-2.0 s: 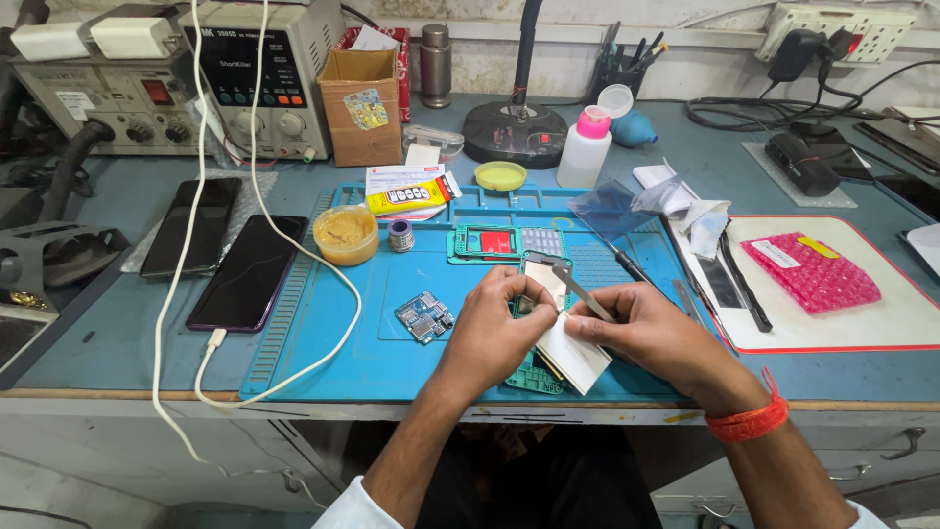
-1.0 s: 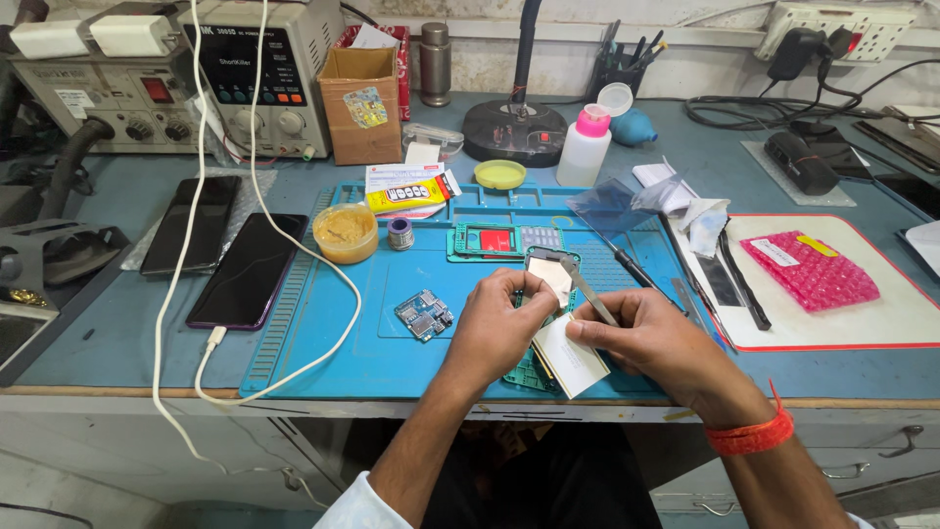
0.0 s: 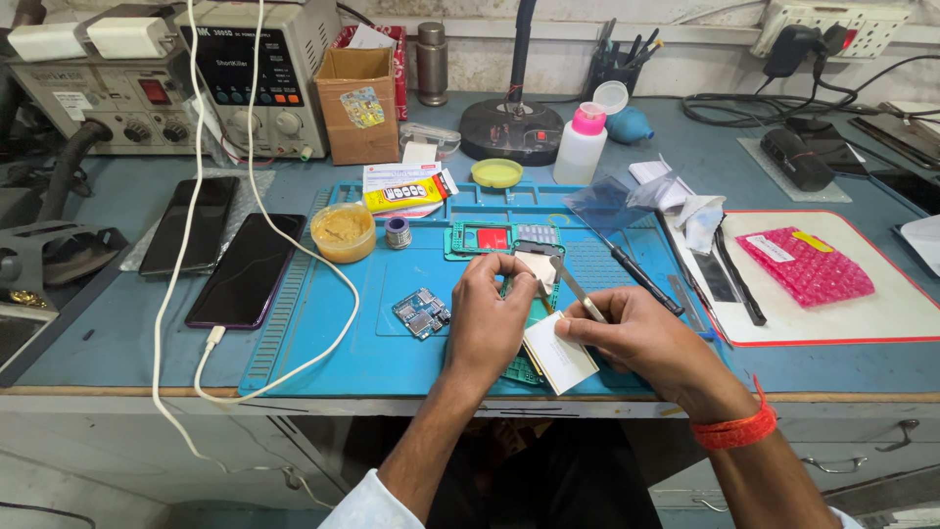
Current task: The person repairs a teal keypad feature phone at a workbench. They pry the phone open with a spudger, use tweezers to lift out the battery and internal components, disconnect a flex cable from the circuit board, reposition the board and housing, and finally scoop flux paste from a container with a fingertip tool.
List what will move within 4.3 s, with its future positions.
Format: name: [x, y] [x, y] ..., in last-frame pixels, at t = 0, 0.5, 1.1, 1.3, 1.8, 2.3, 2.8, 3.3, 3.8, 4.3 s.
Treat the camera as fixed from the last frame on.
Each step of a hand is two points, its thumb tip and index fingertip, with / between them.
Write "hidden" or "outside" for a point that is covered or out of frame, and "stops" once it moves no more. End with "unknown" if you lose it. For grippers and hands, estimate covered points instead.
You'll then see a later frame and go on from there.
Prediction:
metal tweezers: [585, 300] [584, 296] [625, 300] [614, 326] stops
teal phone back housing: [529, 314] [527, 309] [522, 304] [525, 301] [534, 295] [540, 286] [535, 276] [524, 295] stops
white-backed LCD screen with attached circuit board: [560, 353] [558, 346] [554, 338] [556, 337] [563, 330] [576, 321] [553, 319] [545, 341] [542, 348] [542, 350]
black speaker module with silver foil tape: [536, 263] [531, 257] [523, 254] [525, 251] [541, 247] [547, 237] [546, 230] [531, 250] [527, 258] [527, 259]
left hand: [527, 275]/[526, 280] [518, 261]/[517, 263] [520, 267]/[519, 270] [525, 270]/[523, 271] [524, 290]/[513, 234] [536, 290]/[530, 235] [526, 284]/[528, 254] [551, 288]/[560, 264] [551, 295]/[560, 279] [548, 295]/[555, 280]
right hand: [559, 327]/[558, 338] [558, 319]/[556, 329] [615, 306]/[617, 278] [581, 289]/[589, 259] [549, 275]/[552, 270] [554, 265]/[561, 261] [552, 259]/[553, 263] [545, 279]/[552, 290] [538, 286]/[540, 276] [545, 280]/[548, 273]

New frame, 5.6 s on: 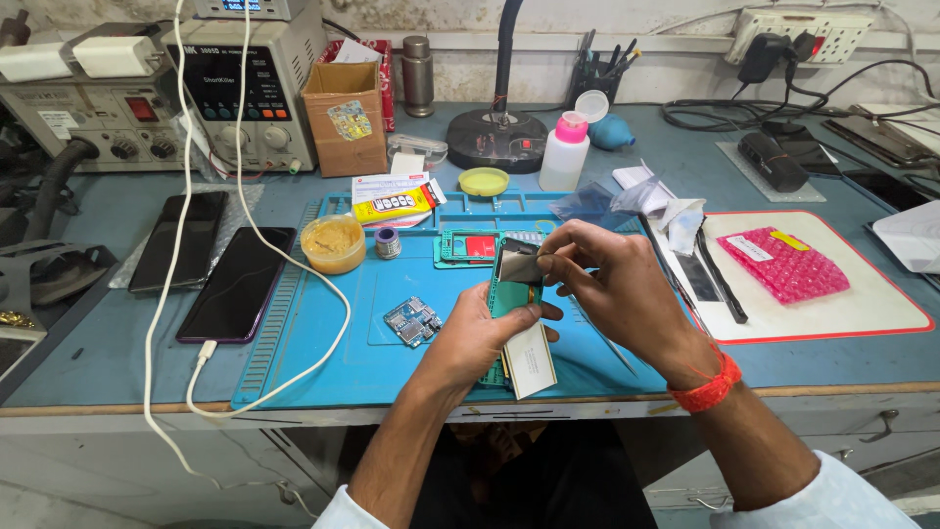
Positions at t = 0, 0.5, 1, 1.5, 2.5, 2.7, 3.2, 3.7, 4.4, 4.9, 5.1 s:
metal tweezers: [605, 341] [605, 341] [605, 341] [605, 341] [605, 341] [605, 341] [605, 341] [605, 341] [600, 342] [676, 265] [677, 279]
teal phone back housing: [511, 309] [512, 310] [517, 321] [522, 328] [511, 334] [510, 335] [509, 334] [510, 335] stops
white-backed LCD screen with attached circuit board: [529, 360] [520, 361] [518, 372] [522, 385] [513, 394] stops
black speaker module with silver foil tape: [520, 262] [521, 261] [527, 271] [532, 276] [517, 277] [516, 278] [515, 276] [517, 278] [515, 287] stops
left hand: [539, 308]/[546, 286] [513, 290]/[542, 284] [515, 290]/[544, 289] [518, 296]/[551, 293] [493, 296]/[541, 317] [490, 298]/[538, 317] [489, 296]/[537, 321] [493, 294]/[543, 322] [500, 315]/[532, 304] stops
right hand: [545, 261]/[546, 253] [543, 265]/[543, 258] [575, 281]/[575, 279] [571, 349]/[551, 324] [576, 357]/[546, 314] [575, 365]/[542, 317] [571, 368]/[537, 321] [569, 361]/[542, 327] [593, 345]/[612, 339] [648, 277]/[646, 256] [639, 280]/[638, 272]

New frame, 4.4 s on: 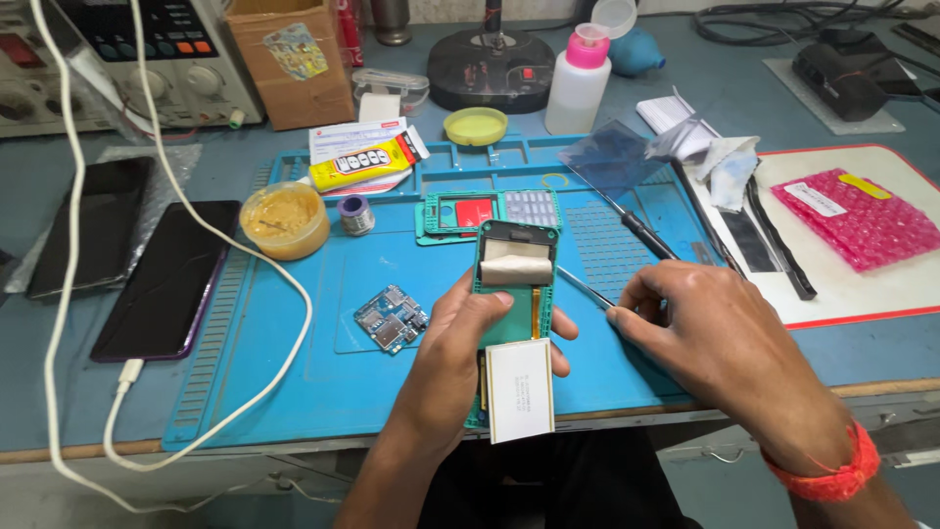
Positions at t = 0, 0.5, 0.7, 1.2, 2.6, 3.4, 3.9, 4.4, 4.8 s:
metal tweezers: [617, 310] [715, 223] [720, 244] [693, 256] [653, 241] [688, 257] [819, 252] [782, 280] [777, 296]
teal phone back housing: [513, 320] [515, 319] [514, 320] [519, 319] [509, 318] [525, 315] [540, 296] [548, 346] [552, 354]
white-backed LCD screen with attached circuit board: [520, 389] [521, 387] [522, 386] [524, 386] [525, 379] [530, 385] [493, 373] [495, 363] hidden
black speaker module with silver foil tape: [517, 256] [520, 256] [520, 256] [525, 259] [511, 253] [534, 261] [586, 274] [609, 348] [603, 357]
left hand: [500, 292]/[538, 275] [505, 291]/[541, 277] [505, 290]/[541, 277] [510, 293]/[547, 280] [520, 280]/[535, 258] [540, 292]/[554, 263] [568, 314]/[577, 297] [569, 372]/[601, 320] [574, 406]/[598, 325]
right hand: [609, 315]/[630, 305] [680, 239]/[676, 211] [671, 246]/[669, 234] [628, 263]/[644, 241] [645, 240]/[633, 237] [679, 255]/[676, 240] [816, 253]/[784, 243] [798, 273]/[763, 263] [754, 299]/[758, 268]

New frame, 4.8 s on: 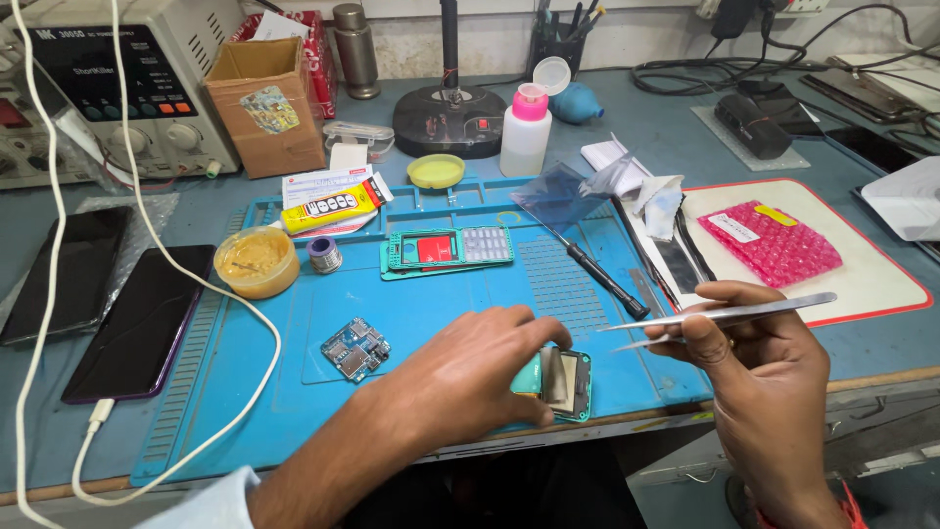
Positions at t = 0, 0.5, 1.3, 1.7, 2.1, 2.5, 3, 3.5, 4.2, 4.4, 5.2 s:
metal tweezers: [717, 316] [663, 333] [622, 273] [673, 283] [680, 325] [658, 347] [658, 301] [683, 328] [649, 297] [644, 298] [660, 364]
teal phone back housing: [519, 381] [517, 379] [518, 379] [518, 378] [517, 378] [516, 378] [516, 376] [515, 378] [513, 374] [512, 373] [508, 362]
black speaker module with silver foil tape: [566, 381] [561, 381] [562, 378] [562, 377] [561, 377] [560, 377] [561, 377] [560, 378] [558, 375] [557, 375] [549, 354]
left hand: [541, 430]/[560, 350] [542, 420]/[530, 358] [547, 422]/[536, 379] [546, 421]/[546, 362] [544, 425]/[549, 363] [545, 421]/[553, 363] [543, 421]/[558, 351] [541, 419]/[559, 348] [540, 419]/[558, 346] [541, 418]/[560, 346] [537, 400]/[532, 338]
right hand: [696, 319]/[699, 291] [628, 343]/[633, 326] [604, 278]/[602, 281] [646, 294]/[644, 285] [644, 335]/[643, 322] [626, 361]/[628, 337] [658, 296]/[651, 296] [650, 332]/[656, 318] [651, 285]/[645, 291] [644, 284]/[636, 291] [620, 369]/[626, 360]

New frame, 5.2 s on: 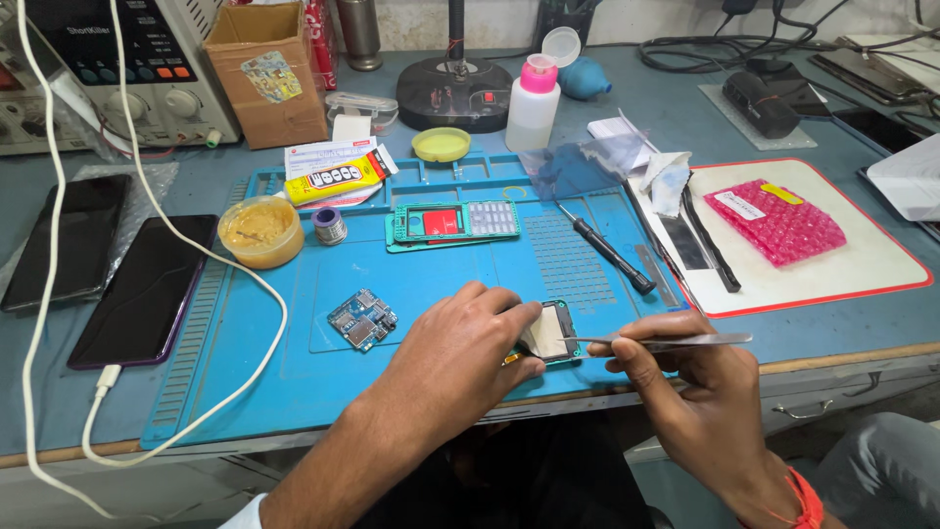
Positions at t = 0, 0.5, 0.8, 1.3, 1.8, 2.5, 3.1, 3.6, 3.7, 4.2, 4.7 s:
metal tweezers: [661, 341] [657, 345] [657, 408] [660, 349] [639, 339] [603, 436] [574, 430] [577, 433] [577, 434] [608, 419] [627, 335]
teal phone back housing: [510, 338] [510, 340] [509, 340] [504, 339] [503, 339] [506, 341] [507, 341] [503, 343] [504, 343] [493, 348] [490, 338]
black speaker module with silver foil tape: [551, 331] [551, 331] [550, 329] [549, 329] [551, 330] [550, 330] [548, 328] [548, 339] [543, 337] [526, 327] [506, 311]
left hand: [538, 376]/[534, 315] [540, 369]/[530, 336] [539, 367]/[525, 338] [534, 372]/[528, 338] [532, 377]/[542, 323] [527, 372]/[526, 346] [524, 352]/[518, 341] [517, 348]/[567, 333] [522, 362]/[564, 331] [519, 364]/[540, 309] [509, 335]/[509, 309]
right hand: [621, 345]/[627, 337] [606, 346]/[618, 334] [613, 386]/[627, 375] [622, 351]/[624, 342] [604, 348]/[603, 337] [576, 411]/[580, 409] [568, 424]/[552, 404] [558, 414]/[553, 407] [554, 409]/[551, 402] [584, 406]/[586, 392] [590, 327]/[582, 294]

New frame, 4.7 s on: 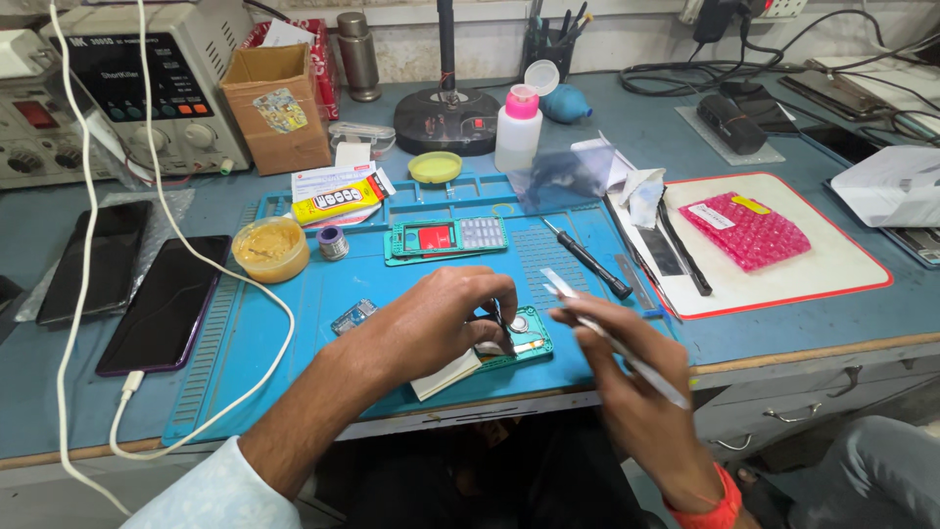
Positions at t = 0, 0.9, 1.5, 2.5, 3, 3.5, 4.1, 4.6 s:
metal tweezers: [614, 341] [595, 328] [657, 330] [648, 339] [657, 335] [664, 329] [665, 334] [657, 335]
white-backed LCD screen with attached circuit board: [445, 375] [445, 375] [445, 375] [445, 375] [445, 375] [446, 360] [441, 362] [461, 336]
black speaker module with silver foil tape: [499, 320] [484, 271] [435, 208] [480, 228] stops
left hand: [504, 344]/[503, 319] [472, 266]/[461, 246] [420, 205]/[415, 173] [473, 282]/[464, 243] [477, 387]/[465, 297] [478, 384]/[470, 303] [454, 388]/[448, 273] [464, 365]/[458, 243]
right hand: [579, 334]/[571, 302] [564, 324]/[550, 302] [648, 307]/[598, 326] [632, 320]/[587, 331] [643, 318]/[599, 324] [648, 311]/[608, 314] [650, 310]/[611, 316] [641, 313]/[604, 316]

